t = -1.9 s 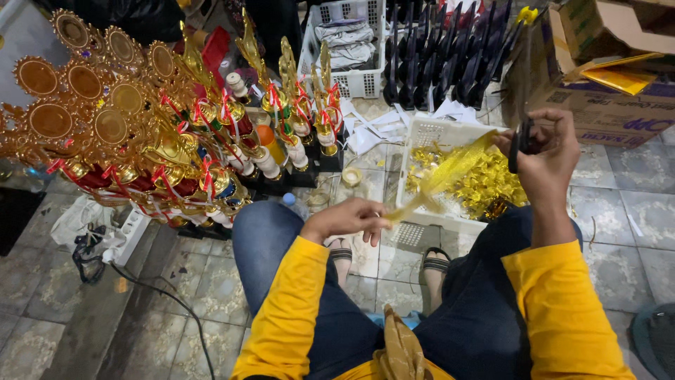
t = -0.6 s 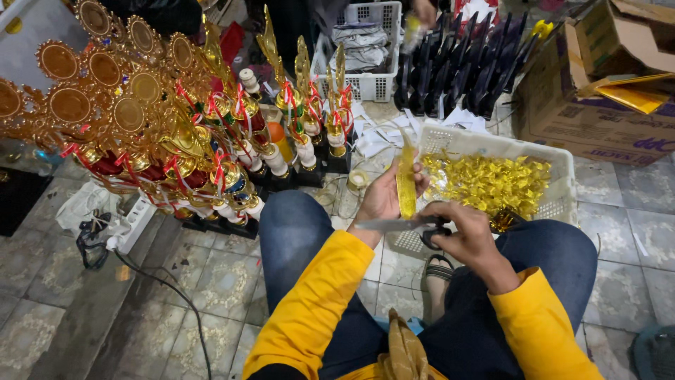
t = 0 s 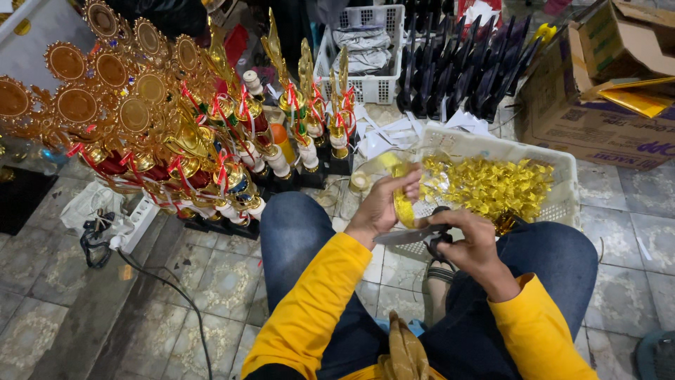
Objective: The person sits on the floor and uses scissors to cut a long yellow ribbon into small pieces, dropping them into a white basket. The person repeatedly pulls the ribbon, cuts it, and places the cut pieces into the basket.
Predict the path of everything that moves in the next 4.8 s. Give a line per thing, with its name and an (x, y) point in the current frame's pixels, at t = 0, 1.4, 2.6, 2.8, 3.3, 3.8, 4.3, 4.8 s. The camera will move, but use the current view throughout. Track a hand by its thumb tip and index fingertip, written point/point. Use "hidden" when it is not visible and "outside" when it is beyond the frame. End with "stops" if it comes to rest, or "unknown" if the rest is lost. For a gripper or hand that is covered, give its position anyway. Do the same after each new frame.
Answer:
black-handled scissors: (415, 234) (373, 281) (455, 208) (450, 209) (446, 205) (447, 203) (441, 146) (431, 111)
long yellow ribbon: (401, 195) (376, 207) (370, 210) (369, 218) (376, 221) (379, 221) (413, 201) (409, 184)
left hand: (413, 174)/(424, 167) (381, 158)/(387, 161) (390, 167)/(399, 175) (408, 181)/(414, 192) (413, 188)/(421, 203) (413, 188)/(413, 203) (422, 174)/(429, 188) (422, 140)/(426, 146)
right hand: (425, 235)/(430, 219) (397, 282)/(383, 267) (469, 240)/(459, 217) (462, 240)/(452, 221) (459, 236)/(454, 213) (455, 232)/(454, 211) (424, 173)/(443, 146) (421, 141)/(434, 110)

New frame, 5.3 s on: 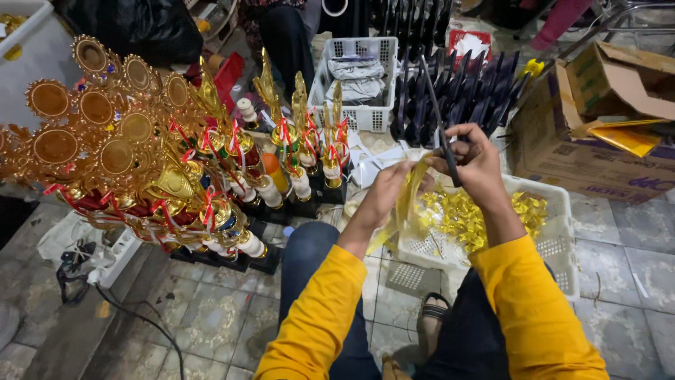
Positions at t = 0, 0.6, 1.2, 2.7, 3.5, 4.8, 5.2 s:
black-handled scissors: (441, 129) (426, 142) (429, 145) (428, 148) (438, 144) (420, 150) (444, 138)
long yellow ribbon: (409, 195) (408, 203) (406, 209) (406, 214) stops
left hand: (411, 161)/(427, 162) (413, 160)/(434, 165) (419, 176)/(425, 190) (414, 181)/(417, 189) (411, 181)/(418, 184) stops
right hand: (426, 164)/(445, 133) (417, 174)/(428, 144) (419, 180)/(432, 148) (415, 169)/(433, 143) (419, 172)/(443, 145) (412, 173)/(434, 149) (420, 164)/(443, 147)

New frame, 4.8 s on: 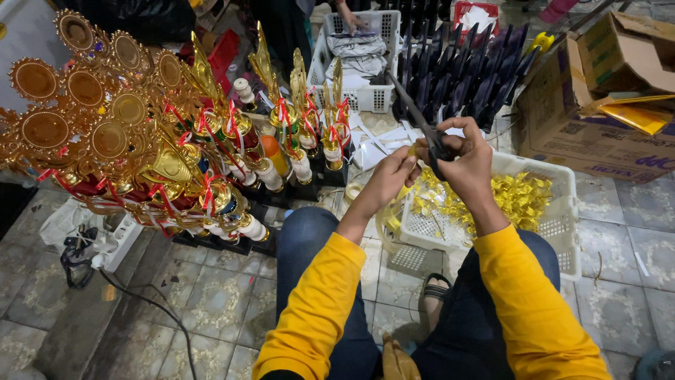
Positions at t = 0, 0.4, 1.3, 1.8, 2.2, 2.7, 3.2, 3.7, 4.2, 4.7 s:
black-handled scissors: (424, 127) (450, 113) (441, 123) (434, 124) (433, 125) (438, 123) (427, 129) (459, 135) (459, 146) (446, 130)
long yellow ribbon: (403, 196) (408, 195) (410, 193) (408, 192) (407, 192) (409, 194) (409, 195) (403, 222) (403, 236) (420, 193)
left hand: (413, 156)/(422, 162) (416, 157)/(425, 161) (417, 156)/(421, 172) (414, 155)/(421, 166) (416, 154)/(423, 162) (416, 157)/(422, 168) (416, 156)/(423, 167) (429, 184)/(437, 201) (424, 191)/(424, 207) (426, 168)/(429, 162)
right hand: (415, 151)/(440, 126) (423, 141)/(449, 123) (421, 149)/(448, 126) (417, 151)/(445, 128) (424, 149)/(449, 129) (422, 146)/(453, 127) (424, 146)/(446, 130) (433, 179)/(442, 142) (431, 193)/(438, 152) (434, 169)/(448, 131)

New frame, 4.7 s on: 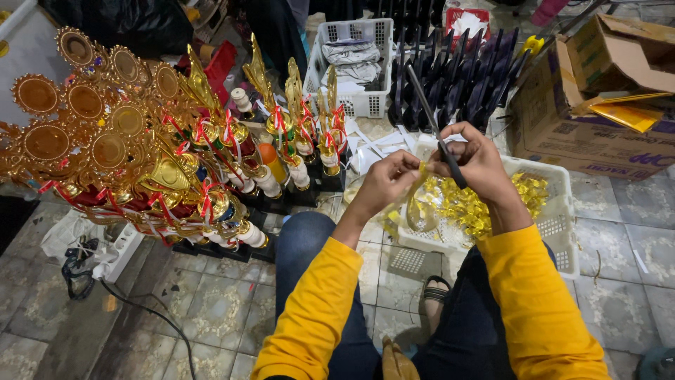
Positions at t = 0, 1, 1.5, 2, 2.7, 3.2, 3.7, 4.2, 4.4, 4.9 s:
black-handled scissors: (436, 133) (436, 131) (441, 129) (439, 132) (434, 138) (431, 147) (471, 154) (464, 150) (458, 145) (426, 180)
long yellow ribbon: (413, 195) (417, 185) (419, 189) (422, 186) (427, 192) (424, 193) (408, 188) (406, 187) (402, 187) (396, 191)
left hand: (419, 171)/(421, 165) (403, 152)/(400, 155) (410, 156)/(407, 157) (407, 154)/(405, 155) (417, 164)/(412, 154) (415, 165)/(407, 159) (404, 155)/(400, 148) (399, 153)/(395, 147) (393, 150)/(389, 143) (391, 149)/(386, 136)
right hand: (426, 172)/(438, 134) (412, 160)/(438, 137) (415, 158)/(445, 135) (417, 163)/(437, 141) (418, 173)/(430, 147) (420, 179)/(437, 148) (472, 183)/(492, 167) (469, 183)/(476, 156) (467, 176)/(479, 161) (420, 213)/(440, 209)

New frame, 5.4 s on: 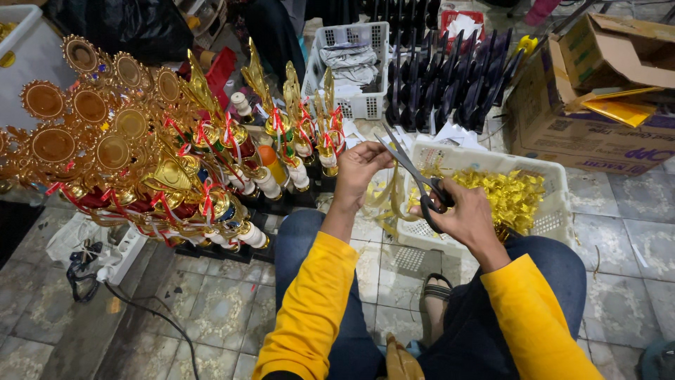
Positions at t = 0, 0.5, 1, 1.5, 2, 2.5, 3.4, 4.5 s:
black-handled scissors: (415, 173) (413, 175) (412, 177) (412, 176) (428, 180) (473, 148) (503, 168) (496, 150)
long yellow ribbon: (394, 190) (397, 194) (396, 196) (398, 201) (399, 208) (424, 206) (435, 195) (429, 199)
left hand: (392, 154)/(388, 146) (399, 161)/(395, 155) (395, 161)/(392, 158) (398, 170)/(396, 164) (405, 169)/(403, 165) (408, 158)/(425, 158) (423, 164)/(437, 159) (436, 183)/(447, 174)
right hand: (419, 205)/(434, 202) (411, 211)/(435, 207) (409, 210)/(439, 209) (408, 209)/(438, 209) (418, 200)/(432, 205) (424, 180)/(439, 171) (439, 168)/(463, 163) (440, 166)/(453, 163)

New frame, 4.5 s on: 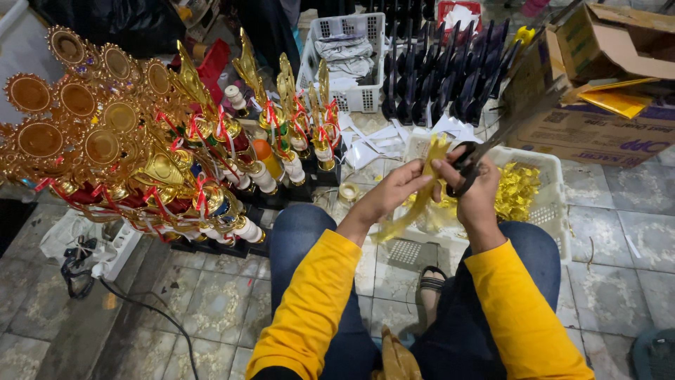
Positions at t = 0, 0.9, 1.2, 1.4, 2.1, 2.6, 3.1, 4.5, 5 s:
black-handled scissors: (491, 142) (536, 134) (553, 133) (569, 132) (579, 131) (568, 129) (512, 130) (422, 136) (432, 140)
long yellow ribbon: (424, 192) (452, 185) (463, 178) (473, 175) (477, 173) (463, 175) (414, 153) (369, 188) (375, 210)
left hand: (431, 176)/(442, 167) (448, 216)/(462, 204) (447, 222)/(467, 199) (445, 222)/(465, 198) (450, 200)/(454, 200) (436, 196)/(444, 201) (359, 159)/(359, 161) (368, 151)/(383, 153) (396, 167)/(403, 177)
right hand: (435, 159)/(448, 156) (467, 147)/(486, 146) (483, 141)/(502, 142) (495, 138)/(516, 141) (503, 135)/(525, 138) (498, 138)/(518, 143) (464, 142)/(480, 144) (385, 166)/(400, 157) (392, 164)/(414, 160)

